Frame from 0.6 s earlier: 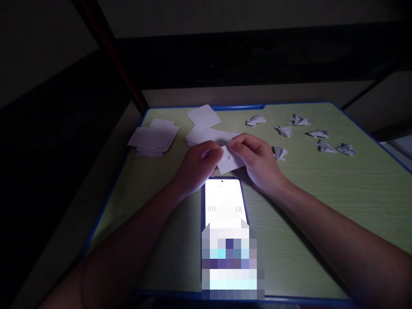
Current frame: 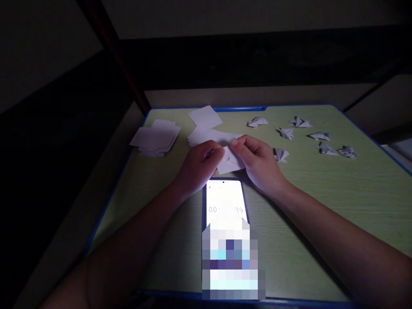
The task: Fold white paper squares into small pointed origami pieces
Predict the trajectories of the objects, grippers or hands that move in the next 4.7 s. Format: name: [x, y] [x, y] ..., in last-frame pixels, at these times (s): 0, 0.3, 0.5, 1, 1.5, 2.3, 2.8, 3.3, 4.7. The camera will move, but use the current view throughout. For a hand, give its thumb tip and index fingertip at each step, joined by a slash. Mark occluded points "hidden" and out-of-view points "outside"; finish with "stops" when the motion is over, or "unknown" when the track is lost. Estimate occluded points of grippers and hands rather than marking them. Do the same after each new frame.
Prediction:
left hand: [224, 151]/[222, 161] [224, 151]/[221, 159] [223, 152]/[224, 149] [221, 145]/[223, 144] [221, 147]/[223, 146] [220, 146]/[223, 145] [219, 143]/[217, 152] [218, 143]/[216, 154] [222, 147]/[216, 153]
right hand: [229, 140]/[235, 155] [226, 144]/[234, 157] [226, 144]/[235, 157] [222, 146]/[228, 159] [223, 145]/[228, 160] [222, 148]/[226, 158] [223, 149]/[226, 158] [225, 150]/[227, 157] [232, 144]/[233, 152]

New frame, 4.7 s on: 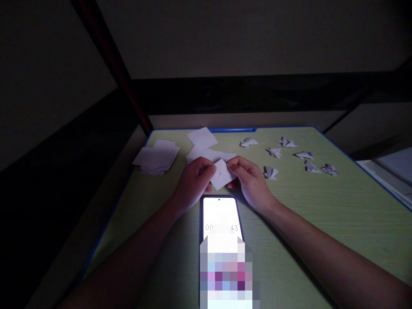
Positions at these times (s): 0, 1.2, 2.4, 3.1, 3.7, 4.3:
left hand: [217, 168]/[213, 173] [219, 166]/[213, 173] [218, 170]/[213, 176] [223, 178]/[218, 185] [224, 179]/[216, 187] [218, 172]/[214, 181]
right hand: [226, 165]/[228, 172] [221, 168]/[220, 164] [220, 169]/[225, 178] [222, 167]/[225, 173] stops

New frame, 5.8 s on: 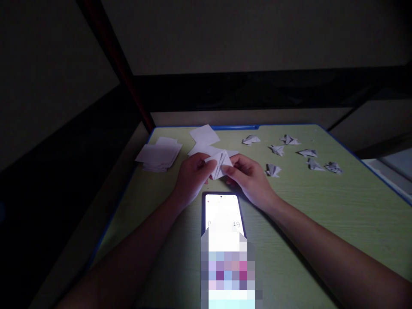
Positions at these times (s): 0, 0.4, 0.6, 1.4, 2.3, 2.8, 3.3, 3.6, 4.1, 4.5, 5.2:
left hand: [218, 163]/[214, 166] [220, 164]/[218, 168] [219, 162]/[216, 168] [225, 170]/[223, 172] [223, 168]/[220, 172] [221, 171]/[221, 171] [220, 167]/[218, 173] [221, 170]/[218, 175] [222, 168]/[218, 176] [221, 168]/[218, 174] [216, 163]/[215, 166]
right hand: [222, 168]/[226, 170] [229, 162]/[230, 170] [229, 162]/[228, 166] [224, 164]/[231, 168] [223, 164]/[236, 161] [222, 167]/[233, 157] [222, 164]/[229, 173] [223, 164]/[227, 174] [222, 163]/[228, 175] [221, 165]/[229, 177] [228, 166]/[220, 160]

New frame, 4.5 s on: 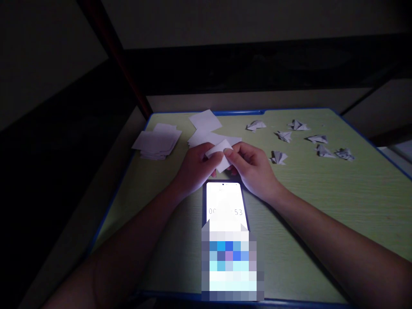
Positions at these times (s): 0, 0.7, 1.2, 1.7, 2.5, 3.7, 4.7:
left hand: [222, 155]/[219, 162] [217, 150]/[216, 154] [218, 153]/[218, 157] [217, 153]/[220, 157] [223, 154]/[224, 159] [226, 156]/[228, 158] [224, 156]/[223, 164]
right hand: [222, 151]/[231, 164] [230, 152]/[221, 146] [228, 155]/[218, 149] [223, 160]/[216, 154] [225, 154]/[225, 154] [227, 150]/[228, 149] [227, 150]/[228, 154]

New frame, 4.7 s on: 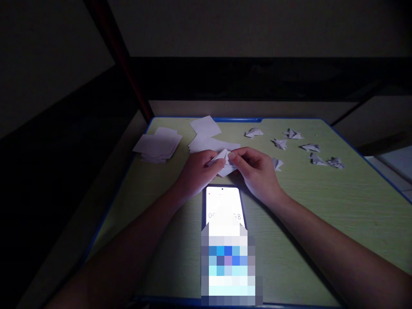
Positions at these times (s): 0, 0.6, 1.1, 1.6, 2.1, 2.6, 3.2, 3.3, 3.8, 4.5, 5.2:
partly folded white origami paper: [224, 162] [224, 165] [224, 164] [226, 159] [227, 164] [226, 167] [224, 167] [224, 168] [225, 167] [225, 169] [225, 172]
right hand: [227, 156]/[228, 161] [224, 158]/[228, 164] [225, 157]/[229, 163] [221, 164]/[224, 164] [224, 163]/[226, 167] [224, 164]/[225, 167] [223, 165]/[222, 168] stops

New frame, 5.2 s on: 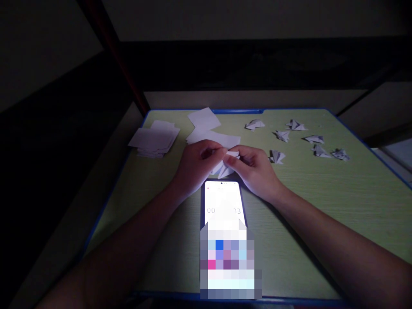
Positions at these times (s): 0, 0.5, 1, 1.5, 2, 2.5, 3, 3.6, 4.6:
partly folded white origami paper: [224, 164] [225, 163] [227, 160] [229, 150] [226, 153] [225, 155] [220, 155] [223, 157] [218, 153]
left hand: [225, 151]/[224, 156] [223, 151]/[223, 156] [224, 151]/[220, 159] [233, 163]/[228, 157] [226, 159]/[226, 156] [225, 155]/[226, 159] [221, 152]/[222, 160] [223, 155]/[224, 162] [221, 150]/[218, 156]
right hand: [220, 156]/[222, 163] [222, 158]/[222, 162] [227, 151]/[230, 156] [235, 144]/[237, 149] [233, 148]/[235, 153] [231, 147]/[232, 145] [229, 153]/[225, 150] [228, 151]/[230, 151] [226, 154]/[226, 153]

